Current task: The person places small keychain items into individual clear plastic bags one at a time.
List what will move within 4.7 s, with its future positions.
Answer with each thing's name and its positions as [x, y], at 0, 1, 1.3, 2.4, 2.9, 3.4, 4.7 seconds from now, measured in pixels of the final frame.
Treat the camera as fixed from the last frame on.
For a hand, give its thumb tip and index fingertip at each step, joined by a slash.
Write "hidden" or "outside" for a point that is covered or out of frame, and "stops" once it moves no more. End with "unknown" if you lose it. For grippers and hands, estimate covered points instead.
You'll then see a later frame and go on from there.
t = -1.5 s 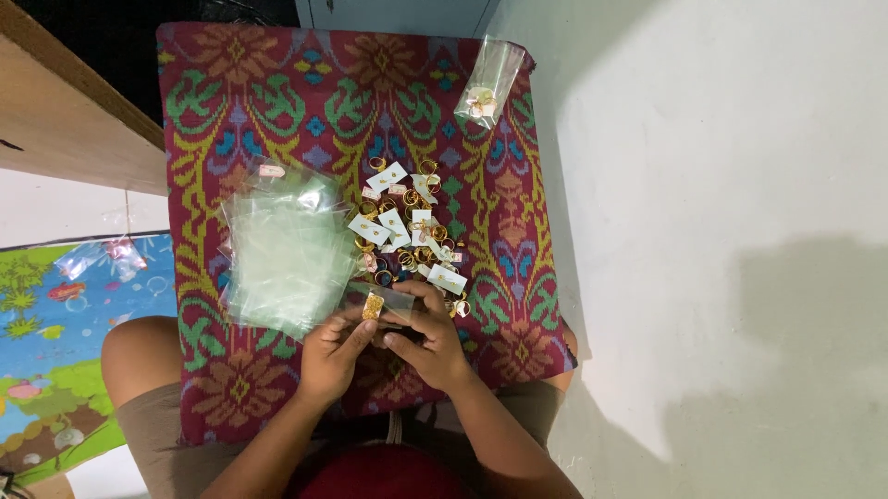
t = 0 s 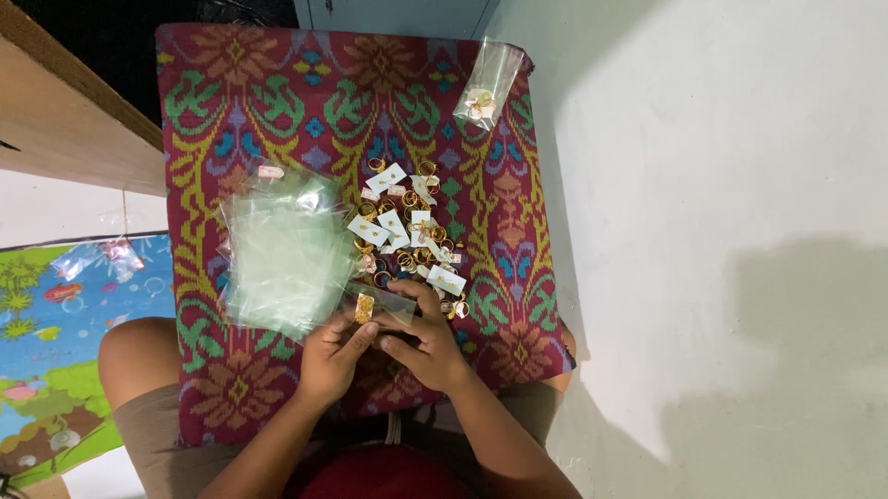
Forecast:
left hand: [377, 325]/[380, 320] [372, 327]/[374, 323] [363, 320]/[375, 314] [365, 320]/[374, 319] [368, 320]/[375, 327] [368, 319]/[377, 326] [353, 313]/[367, 328]
right hand: [383, 334]/[368, 316] [399, 326]/[376, 316] [399, 327]/[380, 314] [382, 333]/[370, 311] stops

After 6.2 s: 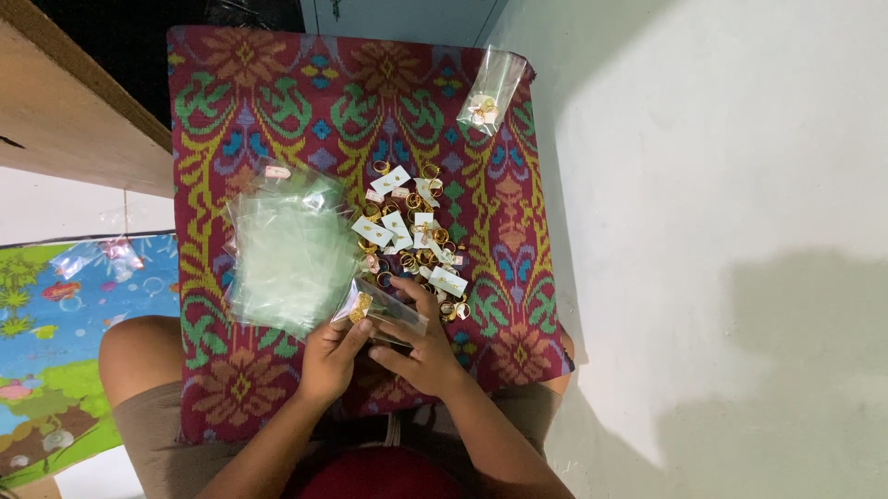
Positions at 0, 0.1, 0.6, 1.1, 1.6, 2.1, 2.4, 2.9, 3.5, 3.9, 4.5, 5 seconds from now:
clear plastic bag with gold charm: [380, 310] [380, 309] [380, 309] [388, 308] [389, 308] [390, 307] [388, 307] [390, 309] [389, 310] [383, 309] [389, 305] [488, 142]
left hand: [371, 319]/[368, 344] [368, 320]/[367, 344] [373, 319]/[374, 342] [358, 320]/[368, 303] [359, 316]/[371, 313] [363, 316]/[372, 313] [357, 316]/[369, 313] [363, 317]/[370, 310] [361, 317]/[368, 313] [365, 316]/[373, 308] stops
right hand: [371, 345]/[365, 320] [375, 343]/[368, 325] [370, 347]/[363, 316] [388, 331]/[372, 316] [388, 336]/[382, 297] [382, 337]/[374, 311] [384, 335]/[375, 314] [379, 339]/[371, 311] [378, 338]/[373, 314] [393, 323]/[387, 313] [400, 307]/[399, 292] [503, 150]/[513, 126]

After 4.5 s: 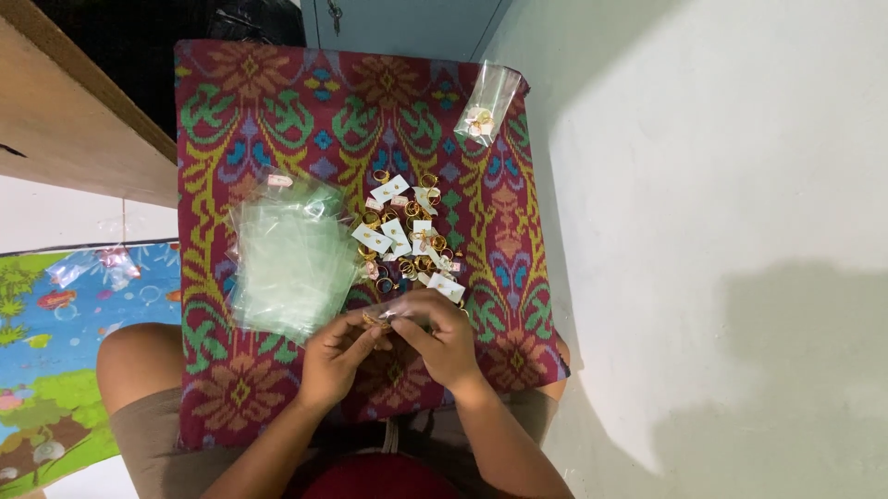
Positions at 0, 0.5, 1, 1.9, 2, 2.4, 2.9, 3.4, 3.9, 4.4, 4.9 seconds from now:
clear plastic bag with gold charm: [387, 316] [483, 157] [486, 119] stops
red and gold keychain card: hidden hidden hidden hidden hidden hidden hidden hidden [412, 242] [391, 291] [419, 281]
left hand: [379, 330]/[381, 318] [375, 338]/[378, 320] [374, 337]/[377, 321] [374, 337]/[380, 323] [373, 338]/[380, 324] [374, 339]/[379, 324] [374, 339]/[381, 325] [373, 338]/[379, 325] [374, 339]/[379, 325] [374, 339]/[380, 326] [327, 330]/[327, 313]
right hand: [398, 318]/[397, 303] [497, 166]/[507, 143] [491, 134]/[506, 105] [394, 274]/[389, 217] [399, 276]/[393, 225] [435, 252]/[429, 230] [420, 246]/[418, 233] [382, 264]/[374, 247] [431, 244]/[427, 242] [404, 295]/[407, 298] [430, 291]/[436, 288]

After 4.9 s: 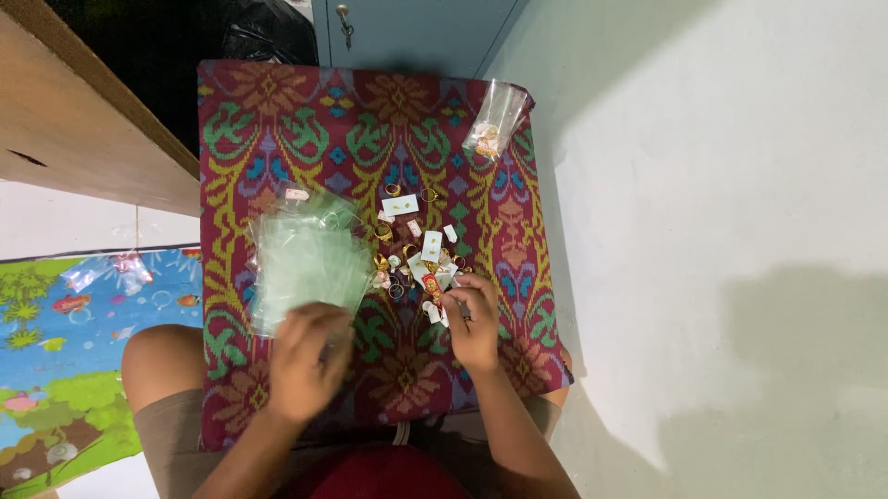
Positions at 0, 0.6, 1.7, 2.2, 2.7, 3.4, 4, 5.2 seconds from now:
red and gold keychain card: [433, 288] [430, 286] [417, 300] [412, 286] [390, 314] [430, 282] [420, 303] [422, 311]
small empty clear plastic bag: hidden [325, 323] [365, 320] [381, 334] [364, 315] [368, 314] [373, 315] [389, 335]
left hand: [346, 332]/[348, 316] [316, 300]/[298, 268] [360, 338]/[332, 293] [376, 367]/[371, 304] [357, 320]/[337, 287] [374, 324]/[373, 323] [384, 330]/[377, 327] [388, 342]/[388, 330]
right hand: [443, 298]/[448, 295] [449, 293]/[445, 306] [434, 308]/[432, 305] [420, 309]/[413, 296] [394, 332]/[394, 324] [447, 297]/[445, 286] [442, 301]/[444, 294] [437, 296]/[428, 288]

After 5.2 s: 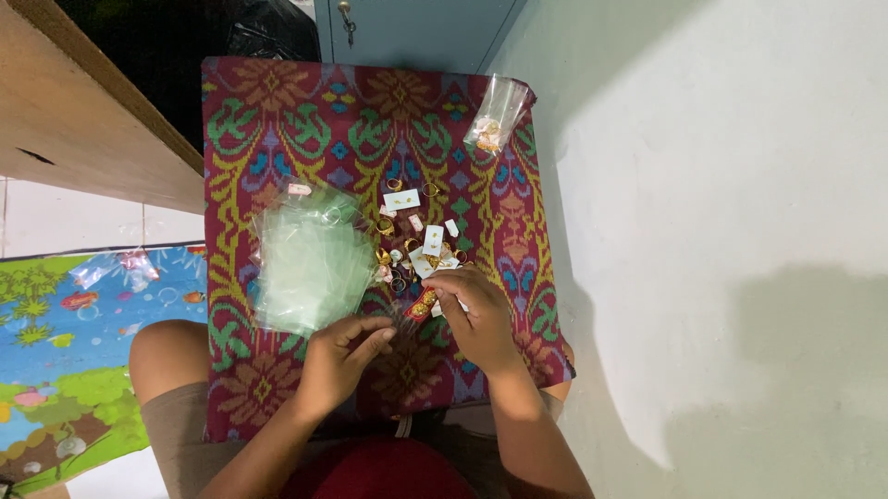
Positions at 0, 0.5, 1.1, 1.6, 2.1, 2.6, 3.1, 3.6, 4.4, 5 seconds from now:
red and gold keychain card: [422, 305] [420, 308] [415, 306] [411, 299] [398, 305] [394, 306] [395, 296] [392, 299] [393, 304] [387, 292]
small empty clear plastic bag: [388, 330] [390, 325] [392, 322] [386, 313] [387, 316] [385, 317] [386, 313] [384, 315] [382, 313] [379, 305]
left hand: [388, 336]/[388, 324] [388, 334]/[389, 317] [390, 340]/[381, 311] [383, 335]/[373, 312] stops
right hand: [436, 290]/[427, 281] [432, 292]/[423, 283] [430, 289]/[422, 280] [432, 291]/[426, 280] [419, 301]/[417, 285] [414, 304]/[412, 293] [421, 296]/[421, 288] [419, 299]/[417, 291] [416, 307]/[412, 304] [413, 309]/[408, 284]

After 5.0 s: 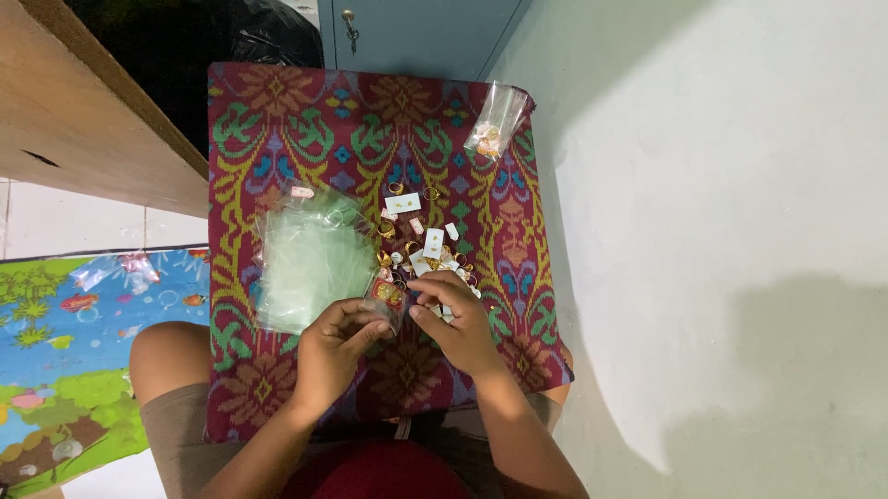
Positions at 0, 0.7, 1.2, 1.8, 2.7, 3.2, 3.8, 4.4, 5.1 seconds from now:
red and gold keychain card: [388, 294] [393, 275] [392, 279] [423, 279] [417, 280] [426, 284] [424, 289] [412, 288] [410, 300]
small empty clear plastic bag: [380, 306] [360, 304] [372, 302] [374, 307] [383, 316] [382, 314] [377, 310] [384, 312] [374, 311]
left hand: [383, 328]/[376, 307] [356, 309]/[350, 295] [365, 323]/[355, 304] [370, 322]/[358, 298] [376, 328]/[367, 296] [375, 328]/[352, 286] [378, 328]/[351, 283] [381, 331]/[355, 287] [384, 326]/[362, 289]
right hand: [414, 310]/[409, 286] [403, 285]/[395, 272] [389, 287]/[386, 275] [439, 283]/[433, 265] [432, 287]/[428, 271] [444, 289]/[437, 269] [438, 287]/[432, 268] [422, 293]/[422, 278] [417, 296]/[416, 276]

